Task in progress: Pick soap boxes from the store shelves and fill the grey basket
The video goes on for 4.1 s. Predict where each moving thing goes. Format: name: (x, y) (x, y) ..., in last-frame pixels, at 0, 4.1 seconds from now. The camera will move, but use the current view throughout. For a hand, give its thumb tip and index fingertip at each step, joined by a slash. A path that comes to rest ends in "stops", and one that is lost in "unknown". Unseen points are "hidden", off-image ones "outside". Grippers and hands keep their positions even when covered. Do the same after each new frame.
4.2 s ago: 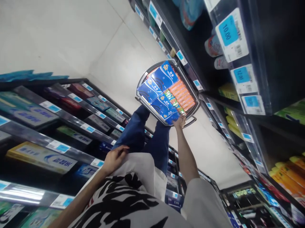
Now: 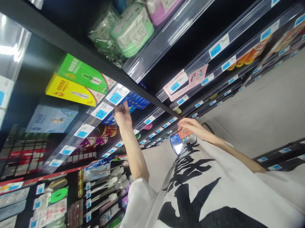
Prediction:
left hand: (116, 103)/(117, 102) (200, 168)/(200, 170)
right hand: (179, 124)/(179, 126) (195, 144)/(190, 137)

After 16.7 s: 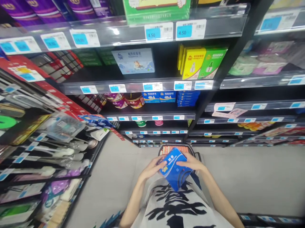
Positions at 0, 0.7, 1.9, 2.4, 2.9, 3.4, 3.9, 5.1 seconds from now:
stack of blue mosquito coil boxes: (175, 167) (177, 159) (166, 109) (167, 109) stops
right hand: (178, 164)/(174, 156) (183, 156)/(182, 153) (188, 159)/(184, 158) (187, 158)/(182, 157) (186, 159)/(183, 159) (183, 158)/(181, 158) (179, 162)/(178, 162) (196, 169)/(197, 171)

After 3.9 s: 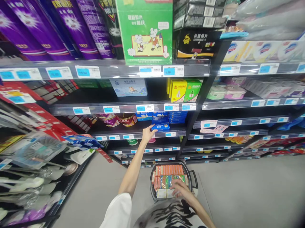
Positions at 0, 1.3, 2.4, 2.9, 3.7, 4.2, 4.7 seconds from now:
right hand: (173, 183)/(171, 183) (190, 190)/(192, 192) (190, 186)/(190, 184) (209, 179)/(207, 178) (200, 199)/(200, 198) (197, 197)/(198, 196) (196, 198)/(198, 197)

